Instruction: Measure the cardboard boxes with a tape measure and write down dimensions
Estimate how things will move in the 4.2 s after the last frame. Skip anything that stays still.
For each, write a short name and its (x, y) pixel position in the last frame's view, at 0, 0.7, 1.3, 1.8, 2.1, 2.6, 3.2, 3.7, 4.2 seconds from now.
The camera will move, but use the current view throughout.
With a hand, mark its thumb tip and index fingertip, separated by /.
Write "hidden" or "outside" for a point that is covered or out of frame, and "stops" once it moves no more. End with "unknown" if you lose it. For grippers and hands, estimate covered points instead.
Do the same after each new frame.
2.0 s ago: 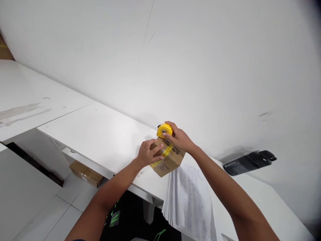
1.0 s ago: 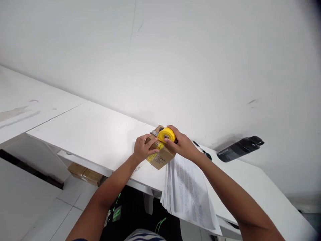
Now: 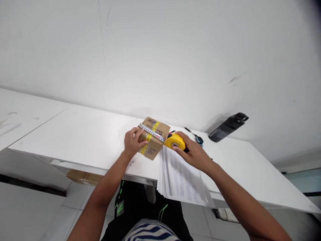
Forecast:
small cardboard box with yellow tape: (152, 138) (152, 139) (138, 150) (136, 152) (137, 154) (136, 150) (135, 148) (136, 152) (134, 152)
yellow tape measure: (175, 142) (167, 125) (157, 129) (125, 137) (125, 137) (149, 138) (165, 138) (136, 135) (129, 136)
left hand: (148, 142)/(143, 130) (157, 134)/(148, 123) (130, 167)/(119, 143) (122, 150)/(116, 141) (123, 153)/(114, 141) (122, 152)/(118, 140) (122, 151)/(117, 139) (124, 150)/(118, 139) (124, 148)/(118, 137)
right hand: (174, 147)/(173, 135) (166, 130)/(168, 118) (156, 132)/(157, 123) (122, 143)/(123, 131) (123, 144)/(123, 132) (148, 145)/(145, 134) (165, 145)/(163, 135) (136, 143)/(135, 130) (128, 143)/(128, 131)

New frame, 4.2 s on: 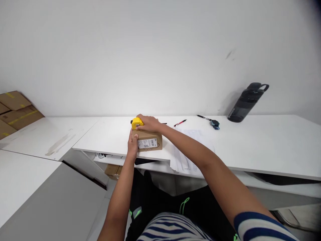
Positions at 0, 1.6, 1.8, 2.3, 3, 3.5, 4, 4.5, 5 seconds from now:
small cardboard box with yellow tape: (147, 139) (147, 122) stops
yellow tape measure: (137, 123) hidden (184, 125) (185, 125) (184, 124) (183, 124) (183, 125) (183, 125) (179, 124)
red and black pen: (180, 123) (199, 114) (221, 129) (216, 126) (216, 125) (216, 125) (216, 124) (217, 124) (210, 128)
right hand: (137, 128)/(136, 121) (197, 118)/(198, 117) (216, 124)/(211, 129) (205, 125)/(208, 131) (205, 124)/(208, 131) (206, 124)/(209, 130) (207, 125)/(211, 131) (207, 125)/(211, 131) (204, 125)/(202, 126)

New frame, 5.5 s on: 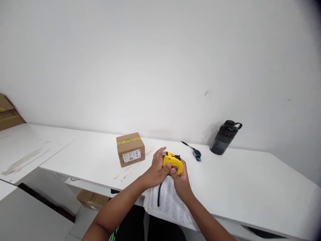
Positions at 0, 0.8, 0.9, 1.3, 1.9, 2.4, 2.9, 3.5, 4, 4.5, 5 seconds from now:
small cardboard box with yellow tape: (131, 149) (131, 164) (133, 168) (135, 168) (133, 164) (125, 162) (127, 171) (127, 165) (126, 165) (121, 175) (121, 175)
yellow tape measure: (173, 163) (134, 144) (121, 147) (121, 154) (149, 153) (135, 144) (115, 151) (142, 158) (143, 154) (142, 150) (128, 160)
red and black pen: (186, 165) (176, 163) stops
left hand: (169, 164)/(171, 151) (124, 173)/(117, 160) (125, 175)/(119, 162) (125, 176)/(118, 162) (125, 174)/(119, 163) (127, 177)/(113, 170) (119, 171)/(115, 161) (120, 169)/(116, 162) (122, 165)/(116, 161) (103, 184)/(102, 175) (103, 178)/(105, 167)
right hand: (173, 168)/(174, 156) (131, 150)/(134, 138) (119, 153)/(117, 140) (120, 158)/(116, 150) (148, 158)/(144, 149) (133, 148)/(132, 138) (112, 156)/(113, 144) (140, 164)/(139, 155) (140, 160)/(143, 148) (139, 154)/(144, 144) (125, 163)/(129, 153)

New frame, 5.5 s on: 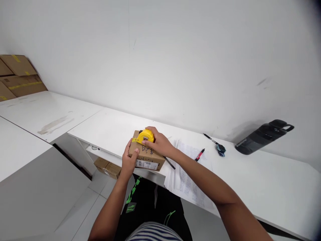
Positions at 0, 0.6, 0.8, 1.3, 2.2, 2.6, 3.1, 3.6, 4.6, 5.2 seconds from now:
small cardboard box with yellow tape: (148, 154) (148, 156) (149, 155) (148, 150) (148, 149) (148, 149) (148, 149) (148, 149) (148, 149) (146, 143)
yellow tape measure: (145, 137) (139, 137) (142, 137) (172, 141) (177, 142) (177, 143) (177, 143) (176, 143) (175, 143) (175, 179)
left hand: (137, 148)/(132, 139) (136, 148)/(131, 140) (136, 148)/(131, 140) (136, 147)/(132, 140) (135, 147)/(132, 139) (136, 147)/(132, 140) (136, 147)/(131, 140) (136, 147)/(132, 140) (136, 146)/(133, 139) (174, 188)/(176, 172)
right hand: (143, 141)/(144, 129) (138, 142)/(134, 131) (142, 142)/(137, 131) (173, 146)/(167, 136) (176, 148)/(171, 137) (176, 148)/(171, 137) (176, 148)/(172, 137) (176, 148)/(172, 137) (174, 148)/(172, 135) (189, 199)/(177, 167)

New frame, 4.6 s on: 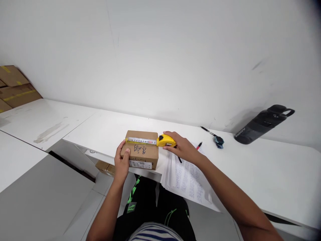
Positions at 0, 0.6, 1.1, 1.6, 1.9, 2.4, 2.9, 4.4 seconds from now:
yellow tape measure: (166, 141) (166, 179) (189, 164) (187, 162) stops
red and black pen: (199, 146) (199, 146) (195, 146) (216, 152) (218, 150) stops
left hand: (127, 148)/(124, 141) (163, 190)/(168, 171) (194, 164)/(191, 163) (190, 162)/(188, 161) (191, 164)/(189, 159) (193, 165)/(190, 158) (193, 167)/(187, 158) (193, 169)/(185, 157)
right hand: (165, 147)/(162, 133) (180, 200)/(168, 167) (202, 145)/(196, 142) (208, 143)/(205, 146) (205, 143)/(205, 150) (205, 145)/(204, 150) (206, 145)/(205, 151) (208, 145)/(208, 151)

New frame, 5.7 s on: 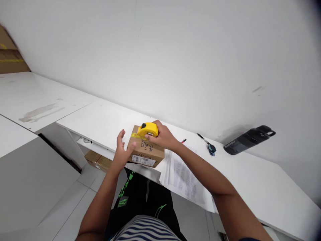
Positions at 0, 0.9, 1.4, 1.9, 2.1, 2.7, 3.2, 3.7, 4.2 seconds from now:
yellow tape measure: (148, 130) (175, 142) (165, 134) (145, 122) (142, 125) (169, 149) (169, 150) (156, 134) (165, 129)
left hand: (134, 142)/(124, 130) (136, 143)/(131, 134) (136, 142)/(129, 133) (138, 145)/(121, 136) (136, 139)/(128, 132) (137, 140)/(130, 133) (136, 140)/(130, 134) (136, 141)/(129, 134) (125, 154)/(123, 144)
right hand: (145, 137)/(148, 128) (175, 148)/(175, 140) (164, 141)/(165, 132) (141, 125)/(145, 118) (139, 128)/(143, 121) (166, 154)/(169, 143) (166, 154)/(169, 143) (151, 139)/(155, 128) (164, 130)/(166, 122)

